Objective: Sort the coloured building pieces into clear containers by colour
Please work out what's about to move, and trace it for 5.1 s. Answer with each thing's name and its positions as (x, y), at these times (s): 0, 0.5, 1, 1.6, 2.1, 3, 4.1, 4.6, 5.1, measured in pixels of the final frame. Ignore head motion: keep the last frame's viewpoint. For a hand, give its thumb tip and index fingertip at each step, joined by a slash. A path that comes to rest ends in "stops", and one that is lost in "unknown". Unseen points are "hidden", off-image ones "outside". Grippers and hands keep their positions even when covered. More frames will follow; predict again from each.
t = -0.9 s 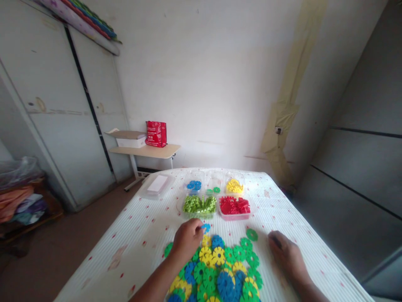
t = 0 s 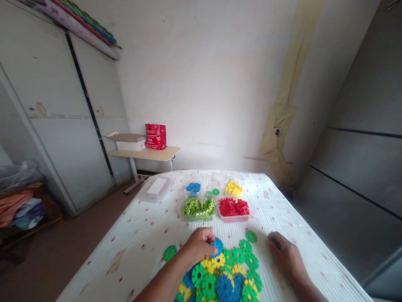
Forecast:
left hand: (214, 252)/(214, 245) (208, 223)/(205, 218) (206, 225)/(206, 220) (191, 181)/(190, 181) (167, 229)/(166, 229) (163, 230)/(165, 230) (166, 237)/(169, 235) (163, 261)/(167, 253) (159, 255)/(160, 253)
right hand: (269, 240)/(269, 245) (268, 240)/(268, 245) (268, 240)/(268, 245) (268, 241)/(268, 246) (234, 245)/(228, 242) (208, 235)/(203, 228) (261, 216)/(260, 217) (273, 239)/(272, 239) (274, 240)/(273, 240)

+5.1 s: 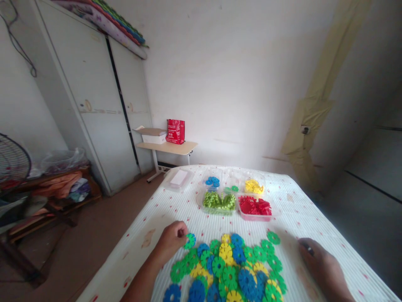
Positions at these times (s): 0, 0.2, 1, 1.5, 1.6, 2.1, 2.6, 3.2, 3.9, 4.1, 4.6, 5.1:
green flower disc: (190, 241) (190, 242) (179, 259) (174, 271) (177, 262) (228, 181) hidden hidden hidden hidden hidden hidden
green flower disc: (273, 238) (273, 238) (273, 238) (273, 238) (273, 238) (273, 238) (273, 238) (277, 240) (272, 242) (271, 243) (269, 255) (244, 184)
left hand: (184, 239)/(185, 237) (185, 241)/(188, 238) (173, 264)/(184, 260) (165, 273)/(167, 268) (172, 263)/(173, 259) (222, 188)/(220, 184) (193, 223)/(193, 224) (178, 233)/(177, 234) (179, 235)/(181, 235) stops
right hand: (300, 246)/(298, 245) (300, 245)/(298, 244) (300, 246)/(298, 246) (300, 245)/(296, 244) (299, 245)/(296, 245) (300, 246)/(296, 245) (288, 239)/(283, 238) (276, 239)/(272, 236) (272, 246)/(264, 241) (276, 249)/(267, 244) (281, 264)/(268, 254) (247, 190)/(245, 188)

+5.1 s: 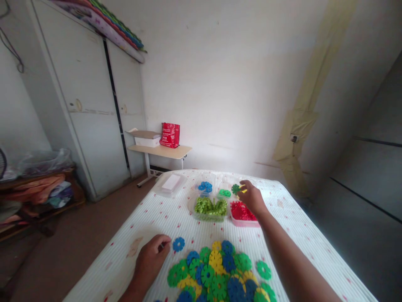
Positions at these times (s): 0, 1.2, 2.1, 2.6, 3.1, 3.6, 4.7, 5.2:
blue flower disc: (178, 244) hidden (187, 266) (191, 233) hidden hidden hidden hidden
blue flower disc: (227, 247) (227, 247) (227, 247) (227, 247) (227, 247) (226, 248) (233, 263) (238, 265)
left hand: (170, 244)/(172, 245) (186, 266)/(197, 255) (182, 269)/(187, 264) (192, 224)/(192, 222) (189, 203)/(188, 200) (168, 230)/(168, 229) stops
right hand: (239, 196)/(237, 194) (288, 253)/(286, 252) (287, 253)/(285, 252) (287, 254)/(284, 253) (288, 254)/(285, 253) (232, 252)/(221, 241) (239, 277)/(230, 261) (243, 279)/(237, 262)

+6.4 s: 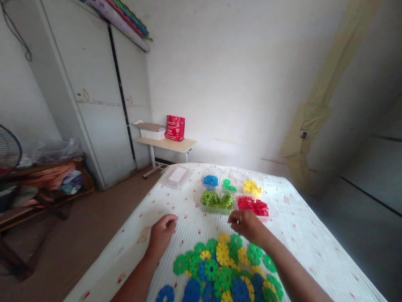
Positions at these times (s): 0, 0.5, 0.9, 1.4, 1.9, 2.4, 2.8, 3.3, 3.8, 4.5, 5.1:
green flower disc: (236, 242) (239, 242) (256, 252) (253, 239) hidden hidden hidden hidden hidden hidden hidden
green flower disc: (180, 265) (180, 265) (180, 265) (180, 265) (180, 265) (178, 272) (190, 259) (192, 261) (233, 180) hidden hidden
green flower disc: (270, 263) (270, 263) (270, 263) (270, 263) (270, 263) (270, 263) (270, 263) (270, 263) (270, 263) (271, 257) (256, 248)
left hand: (175, 221)/(177, 220) (181, 227)/(183, 226) (181, 228)/(183, 227) (181, 227)/(183, 227) (180, 232)/(182, 233) (173, 271)/(178, 267) (192, 265)/(196, 258) (184, 262)/(187, 259) (226, 186)/(225, 182) (177, 227)/(176, 227) (178, 226)/(177, 226)
right hand: (234, 224)/(229, 225) (243, 243)/(238, 241) (267, 258)/(252, 248) (258, 242)/(257, 241) (253, 195)/(251, 199) (297, 251)/(297, 254) (294, 248)/(293, 252) (293, 247)/(292, 252) (293, 248)/(291, 253) (274, 263)/(269, 265) (262, 250)/(259, 251)

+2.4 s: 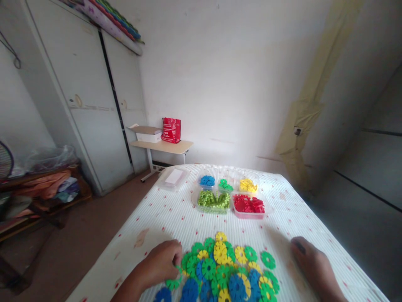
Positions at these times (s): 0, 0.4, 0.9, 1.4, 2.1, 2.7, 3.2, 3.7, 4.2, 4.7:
green flower disc: (176, 273) (187, 260) (189, 262) (227, 180) hidden hidden hidden hidden hidden hidden
green flower disc: (268, 260) (268, 260) (268, 260) (268, 260) (267, 252) (252, 245) hidden hidden hidden hidden
green flower disc: hidden hidden hidden hidden (188, 259) (188, 259) (188, 259) (186, 255) (196, 249) (195, 252)
left hand: (171, 273)/(176, 268) (189, 266)/(193, 259) (181, 263)/(184, 260) (221, 185)/(220, 182) (174, 229)/(173, 229) (175, 228)/(174, 228) (178, 240)/(178, 243) (183, 264)/(186, 257) (196, 245)/(204, 244) (186, 260)/(194, 253)
right hand: (292, 245)/(292, 249) (289, 243)/(289, 246) (288, 242)/(288, 247) (288, 243)/(287, 247) (269, 258)/(265, 261) (258, 247)/(255, 247) (251, 197)/(247, 197) (292, 244)/(291, 244) (289, 241)/(288, 242) (290, 242)/(287, 242)

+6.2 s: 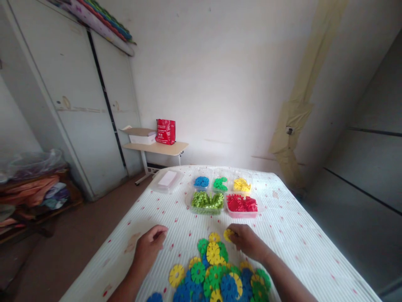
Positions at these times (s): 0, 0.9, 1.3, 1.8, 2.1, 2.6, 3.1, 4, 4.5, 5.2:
yellow flower disc: (229, 235) (240, 185) hidden hidden hidden hidden hidden hidden hidden hidden
yellow flower disc: (213, 253) (213, 253) (213, 253) (211, 255) (217, 247) (238, 176) stops
left hand: (167, 232)/(168, 232) (167, 232)/(168, 232) (182, 242)/(186, 240) (207, 259)/(212, 254) (219, 250)/(218, 250) (229, 188)/(228, 185) (164, 244)/(164, 243) (163, 247)/(167, 247) (161, 242)/(163, 241) (172, 245)/(177, 242)
right hand: (232, 235)/(227, 242) (238, 197)/(238, 192) (268, 216)/(267, 217) (284, 240)/(280, 241) (283, 240)/(280, 243) (284, 240)/(281, 245) (234, 244)/(227, 245) (208, 264)/(203, 263) (176, 282)/(172, 271) (240, 179)/(242, 175)

